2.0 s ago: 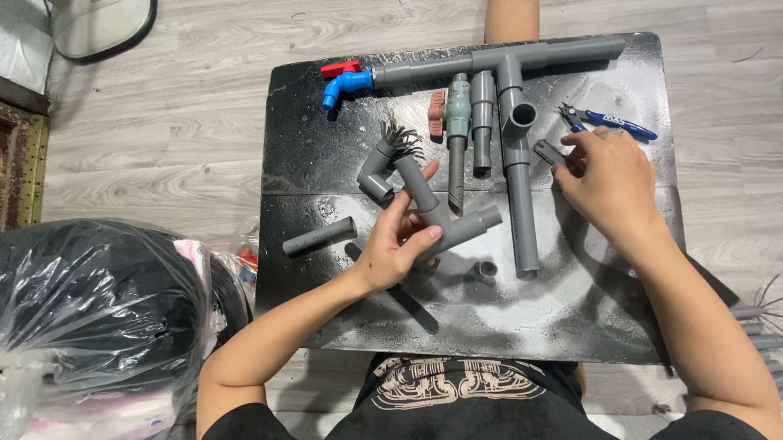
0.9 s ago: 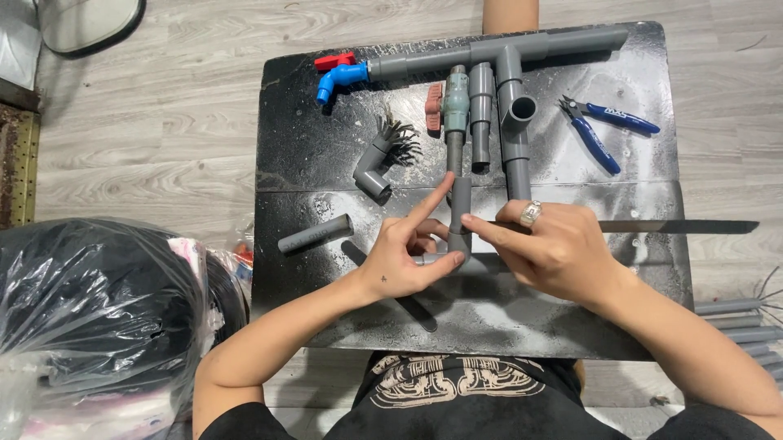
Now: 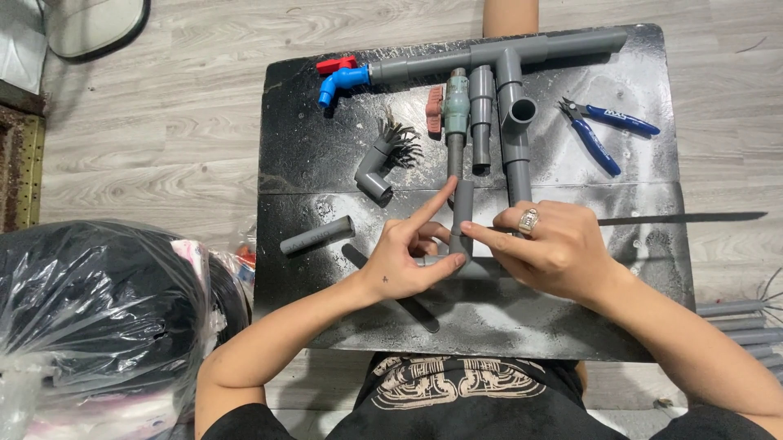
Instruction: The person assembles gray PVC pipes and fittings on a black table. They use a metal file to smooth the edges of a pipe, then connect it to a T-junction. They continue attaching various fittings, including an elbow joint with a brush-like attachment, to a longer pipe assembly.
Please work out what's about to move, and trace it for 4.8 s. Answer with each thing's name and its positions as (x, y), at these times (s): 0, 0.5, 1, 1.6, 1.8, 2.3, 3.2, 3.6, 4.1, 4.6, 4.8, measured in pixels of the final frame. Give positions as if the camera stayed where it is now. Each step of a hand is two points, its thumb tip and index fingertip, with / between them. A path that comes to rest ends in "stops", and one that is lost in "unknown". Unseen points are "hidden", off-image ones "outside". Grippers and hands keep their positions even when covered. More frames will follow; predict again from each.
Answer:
gray PVC T-junction: (462, 253) (466, 255) (442, 255) (429, 240) (427, 239) (425, 242) stops
short gray PVC pipe: (464, 207) (466, 204) (483, 209) (476, 211) (471, 226) (465, 239) (467, 230) stops
long metal file with black handle: (624, 220) (656, 219) (675, 219) (659, 211) (641, 207) (598, 220) (588, 219) stops
left hand: (458, 258)/(455, 179) (463, 259)/(452, 217) (454, 265)/(438, 224) (452, 252)/(442, 206) (430, 242)/(445, 224) (444, 247)/(447, 228) (453, 246)/(451, 232) stops
right hand: (494, 230)/(465, 226) (535, 187)/(513, 173) (541, 196)/(526, 194) (532, 196)/(508, 190) (515, 210)/(487, 215) (478, 230)/(460, 234) (484, 239)/(460, 238) (480, 241)/(458, 237) stops

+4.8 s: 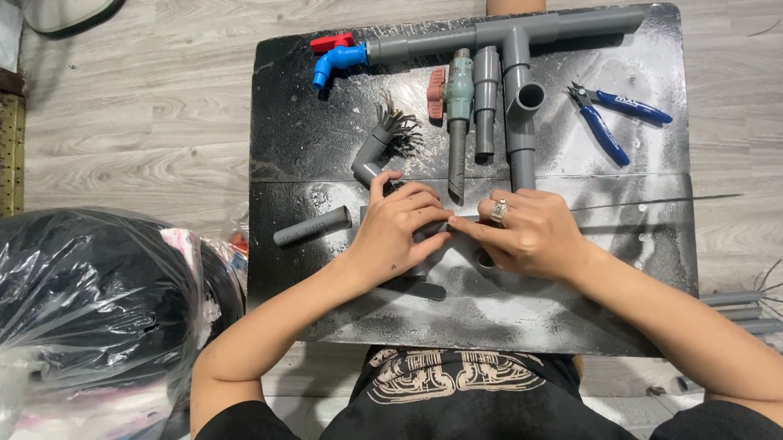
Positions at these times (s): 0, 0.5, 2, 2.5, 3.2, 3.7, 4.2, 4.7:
gray PVC T-junction: (426, 232) (425, 232) (423, 233) (426, 234) (429, 245) (431, 249) (429, 253) (428, 270)
short gray PVC pipe: (466, 218) (465, 218) (462, 219) (464, 228) (475, 220) (478, 231) (479, 236) (478, 252)
long metal file with black handle: (599, 207) (588, 208) (584, 208) (614, 204) (674, 251) (645, 246) stops
left hand: (450, 232)/(450, 219) (449, 232)/(449, 219) (446, 235)/(446, 222) (449, 236)/(446, 216) (459, 235)/(450, 222) (463, 246)/(460, 227) (464, 249)/(461, 227) (464, 272)/(462, 251)
right hand: (477, 226)/(460, 228) (472, 228)/(458, 226) (472, 232)/(458, 227) (490, 222)/(474, 221) (569, 177)/(568, 159) (482, 236)/(476, 217) (481, 243)/(476, 225) (481, 259)/(463, 243)

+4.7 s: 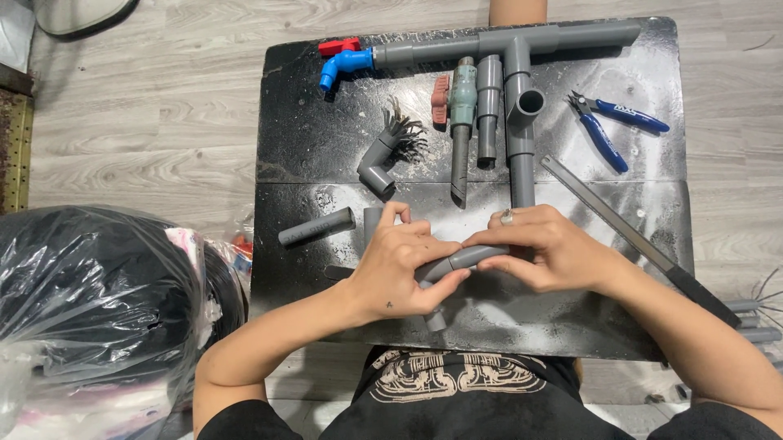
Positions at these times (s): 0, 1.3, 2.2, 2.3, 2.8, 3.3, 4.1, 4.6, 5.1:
gray PVC T-junction: (429, 271) (429, 250) stops
short gray PVC pipe: (478, 254) (436, 201) (423, 191) (421, 189) (422, 190) (427, 191) stops
blue-handled cutting pliers: (604, 121) (598, 116) (545, 191) (502, 224) (486, 236) (493, 234) stops
left hand: (465, 273)/(463, 253) (441, 220)/(434, 154) (424, 208)/(420, 152) (423, 205)/(412, 141) (423, 206)/(412, 140) (428, 207)/(419, 144) (432, 207)/(423, 146) (434, 211)/(426, 153) (435, 209)/(425, 153)
right hand: (482, 261)/(464, 245) (580, 145)/(590, 120) (535, 198)/(519, 197) (502, 227)/(480, 222) (485, 240)/(465, 227) (487, 236)/(468, 225) (485, 238)/(476, 226) (484, 240)/(477, 232) (486, 239)/(485, 236)

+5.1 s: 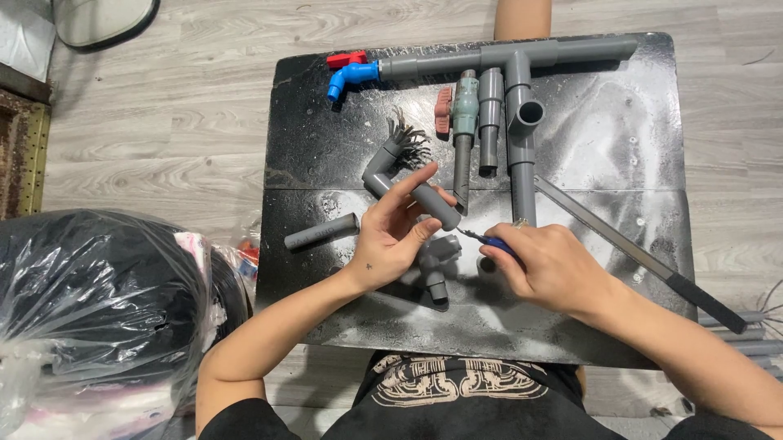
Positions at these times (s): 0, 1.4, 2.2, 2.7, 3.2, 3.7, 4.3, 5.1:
gray PVC T-junction: (433, 258) (433, 258) (433, 258) (433, 258) (433, 258) (433, 258) (431, 261) (504, 177)
short gray PVC pipe: (436, 205) (437, 208) (437, 207) (420, 195) (431, 209) (430, 229) (411, 205) (428, 207)
blue-handled cutting pliers: (498, 246) (497, 245) (497, 245) (529, 216) (573, 180) (588, 176) stops
left hand: (441, 219)/(431, 165) (441, 222)/(433, 166) (442, 220)/(431, 165) (428, 208)/(412, 160) (441, 222)/(433, 187) (452, 224)/(455, 209) (429, 204)/(402, 167) (433, 203)/(444, 188)
right hand: (490, 249)/(489, 246) (488, 247)/(483, 240) (488, 250)/(489, 243) (516, 227)/(514, 197) (564, 185)/(597, 179) (526, 197)/(530, 170) (456, 273)/(446, 266) (528, 199)/(533, 191)

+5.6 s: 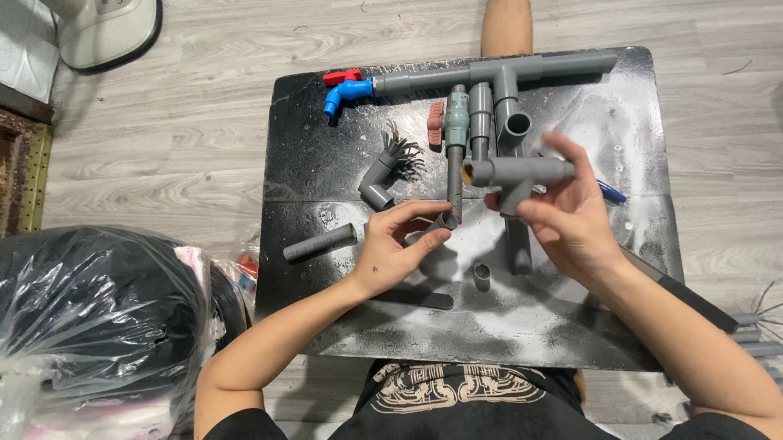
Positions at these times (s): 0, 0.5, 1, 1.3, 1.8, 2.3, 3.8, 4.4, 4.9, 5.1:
gray PVC T-junction: (517, 176) (501, 182) (489, 196) (488, 196) (483, 199) (481, 205) (477, 206) (472, 235) (482, 217) (490, 212)
short gray PVC pipe: (429, 226) (433, 229) (443, 233) (444, 236) (443, 237) (438, 241) (423, 244) (412, 252) (416, 242) (424, 243)
left hand: (448, 230)/(447, 204) (455, 233)/(452, 207) (458, 241)/(458, 217) (459, 245)/(459, 219) (458, 245)/(456, 220) (456, 241)/(454, 224) (453, 238)/(448, 209) (462, 258)/(456, 229) (454, 247)/(441, 215) (449, 240)/(445, 226)
right hand: (517, 208)/(550, 134) (517, 196)/(531, 160) (494, 219)/(509, 183) (489, 222)/(505, 191) (486, 226)/(503, 193) (485, 230)/(505, 195) (479, 240)/(502, 205) (474, 259)/(472, 223) (476, 249)/(480, 211) (486, 248)/(485, 204)

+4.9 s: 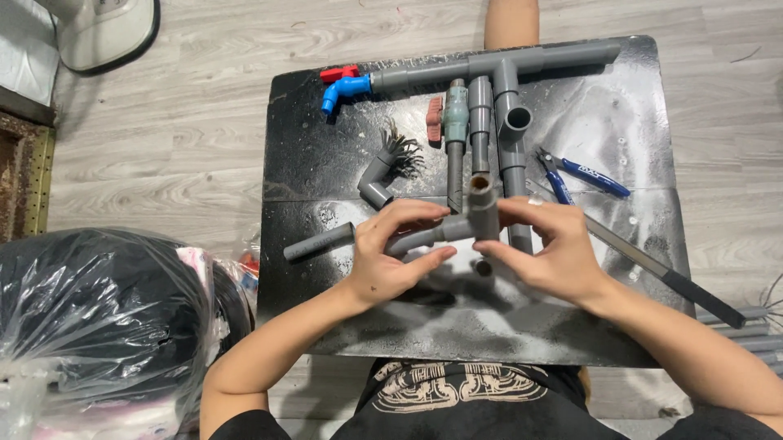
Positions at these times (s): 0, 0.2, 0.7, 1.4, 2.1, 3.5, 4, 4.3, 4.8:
gray PVC T-junction: (482, 215) (490, 209) (501, 225) (501, 231) (502, 226) (498, 223) (500, 223) (496, 233) (503, 224)
short gray PVC pipe: (416, 241) (424, 242) (437, 250) (432, 240) (435, 241) (439, 249) (438, 248) (437, 254) (440, 240)
left hand: (455, 245)/(441, 213) (449, 239)/(445, 224) (452, 244)/(462, 233) (455, 247)/(456, 228) (458, 247)/(457, 229) (463, 249)/(461, 229) (456, 246)/(457, 232) (459, 255)/(457, 239) (461, 250)/(457, 223)
right hand: (477, 247)/(481, 209) (487, 246)/(486, 201) (467, 252)/(475, 227) (472, 257)/(484, 221) (470, 259)/(477, 218) (474, 258)/(475, 213) (473, 259)/(477, 218) (468, 269)/(475, 227) (469, 256)/(476, 213)

